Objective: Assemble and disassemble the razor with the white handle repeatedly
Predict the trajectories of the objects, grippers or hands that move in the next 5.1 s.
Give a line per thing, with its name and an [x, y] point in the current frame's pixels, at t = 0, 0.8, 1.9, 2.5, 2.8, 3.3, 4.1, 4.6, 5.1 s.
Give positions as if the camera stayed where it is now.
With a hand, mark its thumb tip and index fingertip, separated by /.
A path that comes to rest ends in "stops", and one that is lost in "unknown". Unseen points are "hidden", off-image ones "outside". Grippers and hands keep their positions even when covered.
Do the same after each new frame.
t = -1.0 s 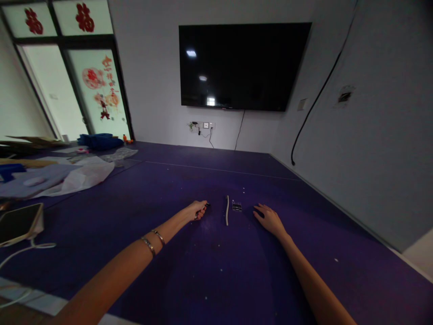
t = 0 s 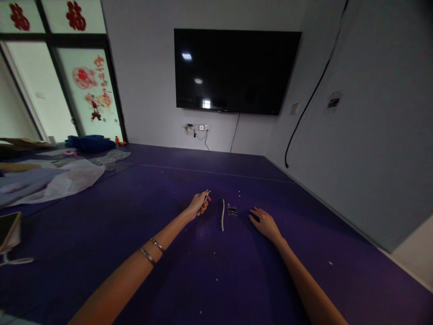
razor with white and black handle: [204, 200] [218, 200] stops
white toothbrush: [223, 215] [223, 215] [232, 200] [243, 192] [239, 195] [244, 193] [242, 196] stops
left hand: [208, 192]/[209, 200] [223, 194]/[220, 195] [225, 197]/[218, 194] [225, 200]/[220, 197] [227, 201]/[221, 199] [228, 202]/[222, 200] stops
right hand: [250, 217]/[250, 210] [251, 216]/[250, 211] [233, 202]/[233, 208] [249, 195]/[243, 192] [246, 197]/[240, 193] [249, 196]/[243, 193] stops

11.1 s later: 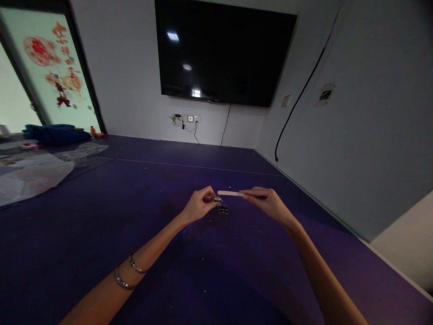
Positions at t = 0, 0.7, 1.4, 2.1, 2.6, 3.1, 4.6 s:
white toothbrush: [240, 194] [238, 196] [238, 196] [239, 196] [242, 198] [244, 194] [225, 207]
left hand: [221, 204]/[214, 201] [222, 206]/[215, 203] [222, 206]/[214, 203] [221, 206]/[214, 202] [221, 204]/[214, 202] [221, 203]/[214, 201] [211, 193]/[212, 196]
right hand: [244, 198]/[238, 193] [243, 198]/[236, 193] [243, 198]/[236, 194] [245, 198]/[238, 194] [247, 201]/[240, 196] [249, 197]/[242, 193] [225, 212]/[223, 198]

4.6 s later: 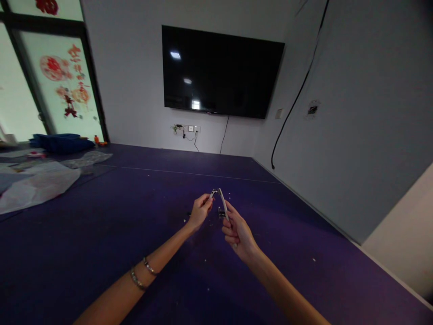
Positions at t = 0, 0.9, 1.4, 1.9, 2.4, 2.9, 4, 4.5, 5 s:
white toothbrush: [226, 210] [223, 220] [228, 212] [222, 216] [225, 212] [224, 210] [228, 201] [244, 190] [227, 199]
right hand: [226, 215]/[223, 202] [225, 219]/[224, 207] [227, 217]/[226, 204] [223, 215]/[224, 204] [224, 215]/[224, 203] [223, 215]/[224, 204] [228, 206]/[229, 195] [244, 191]/[240, 184] [230, 203]/[225, 197]

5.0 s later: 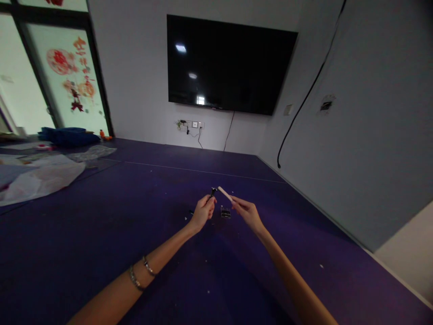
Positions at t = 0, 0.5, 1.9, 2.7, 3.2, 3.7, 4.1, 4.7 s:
razor with white and black handle: [211, 197] [214, 207] [211, 202] [215, 211] [216, 211] [216, 209] [216, 207] [214, 204]
white toothbrush: [231, 199] [231, 201] [220, 219] [222, 228] [223, 225] [221, 226] [224, 228] [231, 221]
left hand: [216, 198]/[215, 203] [217, 200]/[219, 205] [218, 201]/[214, 208] [222, 210]/[218, 216] [223, 212]/[219, 217] unknown
right hand: [233, 203]/[229, 196] [232, 205]/[229, 198] [218, 210]/[216, 217] [221, 214]/[218, 220] [221, 214]/[218, 220] [220, 215]/[217, 223] [223, 216]/[221, 224] [231, 210]/[228, 215]

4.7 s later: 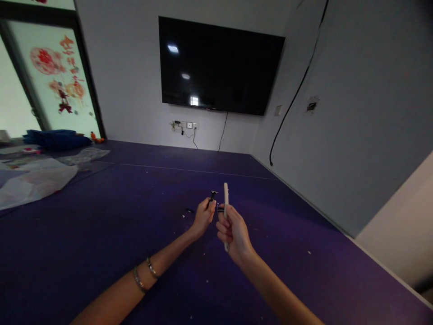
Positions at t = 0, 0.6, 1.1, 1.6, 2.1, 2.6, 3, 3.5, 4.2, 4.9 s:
razor with white and black handle: [210, 200] [212, 198] [212, 200] [212, 199] [210, 198] [209, 215] [212, 218] [213, 219] [213, 217] [204, 194]
white toothbrush: [227, 214] [235, 196] [231, 198] [233, 198] [235, 202] [226, 201] [226, 200] [227, 200] [228, 201] [236, 195]
left hand: [216, 201]/[214, 208] [216, 200]/[219, 202] [215, 202]/[221, 201] [215, 201]/[220, 201] [214, 199]/[216, 200] [216, 210]/[215, 214] [218, 211]/[217, 215] [220, 212]/[218, 214] [220, 211]/[217, 213] [210, 192]/[210, 194]
right hand: [226, 204]/[223, 210] [241, 198]/[234, 190] [235, 202]/[227, 198] [237, 201]/[230, 198] [238, 203]/[231, 199] [229, 203]/[222, 198] [231, 202]/[224, 198] [230, 203]/[224, 198] [231, 204]/[225, 199] [236, 198]/[234, 195]

